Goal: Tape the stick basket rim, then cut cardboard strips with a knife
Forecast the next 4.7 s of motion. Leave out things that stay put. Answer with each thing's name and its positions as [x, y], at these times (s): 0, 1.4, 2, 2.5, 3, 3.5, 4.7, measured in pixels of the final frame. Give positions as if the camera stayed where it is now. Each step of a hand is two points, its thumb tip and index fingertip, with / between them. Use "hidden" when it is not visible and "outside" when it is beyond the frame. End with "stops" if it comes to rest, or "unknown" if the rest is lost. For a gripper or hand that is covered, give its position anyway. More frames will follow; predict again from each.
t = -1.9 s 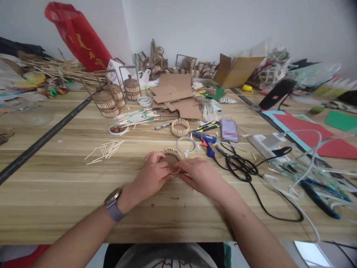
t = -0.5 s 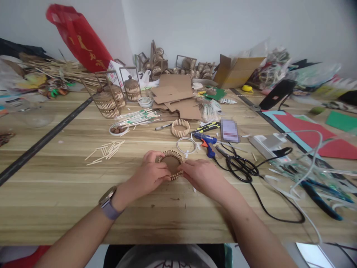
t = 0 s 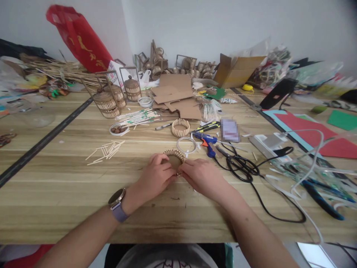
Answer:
left hand: [178, 177]/[178, 174] [174, 177]/[174, 174] [174, 177]/[173, 169] [174, 173]/[172, 177] [172, 173]/[171, 176] [172, 173]/[170, 177] [170, 177]/[173, 172]
right hand: [182, 171]/[181, 173] [184, 168]/[183, 171] [178, 171]/[180, 174] [194, 155]/[199, 160] [189, 172]/[192, 175] [186, 165]/[187, 168] [177, 171]/[177, 174]

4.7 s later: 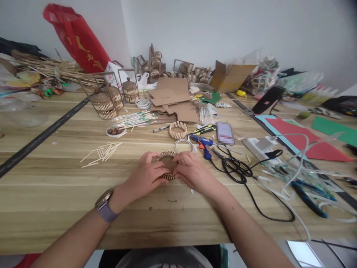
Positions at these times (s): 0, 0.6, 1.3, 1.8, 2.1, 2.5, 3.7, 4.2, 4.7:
round stick basket: [168, 165] [168, 163] [156, 149] [152, 147] [151, 145] [155, 141] [143, 133] stops
left hand: [168, 179]/[171, 174] [168, 176]/[169, 179] [158, 162]/[161, 161] [157, 162]/[158, 159] [157, 159]/[160, 161] [159, 157]/[161, 160] [163, 215]/[156, 173] [220, 200]/[217, 181] [214, 174]/[216, 173]
right hand: [174, 173]/[174, 176] [172, 174]/[174, 176] [177, 167]/[171, 161] [181, 161]/[176, 159] [181, 160]/[177, 156] [177, 163]/[176, 166] [186, 155]/[182, 155] [205, 146]/[198, 145] [207, 149]/[202, 155]

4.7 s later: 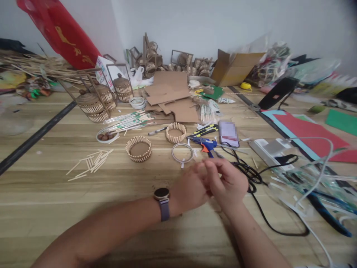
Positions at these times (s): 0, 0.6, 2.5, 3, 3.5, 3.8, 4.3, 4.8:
long brown cardboard strip: hidden hidden hidden hidden hidden hidden [204, 90] [190, 108]
left hand: [216, 186]/[218, 184] [163, 147]/[165, 147] unknown
right hand: [207, 161]/[202, 168] [189, 167]/[178, 157] [178, 177]/[170, 178] [177, 178]/[169, 178] [167, 187]/[167, 187] [162, 188]/[166, 189] [155, 187]/[162, 187] [175, 173]/[172, 173]

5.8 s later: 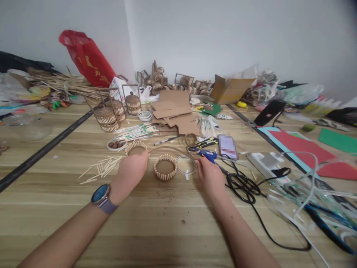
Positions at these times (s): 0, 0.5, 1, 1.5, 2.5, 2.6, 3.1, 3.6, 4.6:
thin roll of white tape: [186, 165] [186, 165] [186, 165] [186, 165] [186, 165] [186, 165] [186, 165] [187, 162] [179, 177]
long brown cardboard strip: [172, 148] [177, 164] [166, 184] [167, 184] [212, 177] [212, 193] [186, 200] [194, 200] [212, 200]
left hand: [144, 155]/[143, 155] [150, 180]/[156, 165] [158, 185]/[165, 180] [163, 183]/[166, 184] [126, 183]/[130, 183] [125, 190]/[128, 190] [154, 206]/[157, 215] unknown
right hand: [197, 160]/[196, 164] [186, 174]/[185, 176] [174, 191]/[168, 190] [171, 186]/[169, 189] [209, 179]/[209, 184] [209, 189]/[213, 200] [215, 182]/[214, 185] [197, 170]/[194, 171] [178, 190]/[176, 195]

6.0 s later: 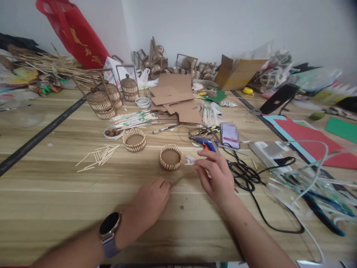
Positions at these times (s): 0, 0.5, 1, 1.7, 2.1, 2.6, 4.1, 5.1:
thin roll of white tape: [202, 168] [208, 216] [188, 218] [182, 213] [181, 216] [180, 220] [176, 220] [177, 221]
long brown cardboard strip: [181, 179] [186, 200] [185, 203] [185, 203] [183, 202] [199, 202] [205, 197] [203, 197]
left hand: [163, 190]/[166, 193] [156, 214]/[164, 205] [158, 224]/[165, 207] [164, 225]/[165, 210] [159, 222]/[161, 210] [160, 224]/[162, 210] [159, 227]/[163, 217] [159, 224]/[162, 210]
right hand: [198, 165]/[192, 164] [187, 188]/[191, 189] [168, 201]/[173, 203] [166, 194]/[168, 200] [167, 193]/[168, 199] [167, 192]/[168, 196] [165, 192]/[166, 196] [165, 192]/[165, 197]

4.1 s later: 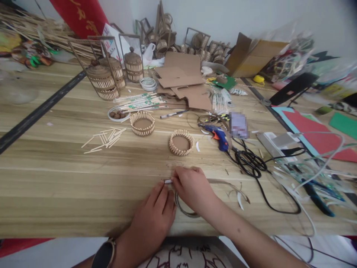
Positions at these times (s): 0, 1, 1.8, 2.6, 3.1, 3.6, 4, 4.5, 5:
thin roll of white tape: [190, 201] [190, 202] [192, 202] [201, 198] [200, 198] [197, 194] [195, 195] [194, 199] [202, 190]
long brown cardboard strip: [215, 182] [215, 181] [217, 181] [214, 183] [214, 182] [216, 180] [218, 178] [217, 175] [186, 176]
left hand: [171, 206]/[173, 198] [172, 204]/[173, 192] [167, 195]/[172, 189] [165, 193]/[172, 183] [166, 189]/[171, 185] unknown
right hand: [175, 176]/[175, 180] [175, 176]/[174, 181] [175, 176]/[176, 184] [183, 179]/[187, 184] [182, 179]/[185, 185] [181, 177]/[182, 181] [180, 181]/[183, 185] [181, 184]/[184, 187] [192, 181]/[196, 186]

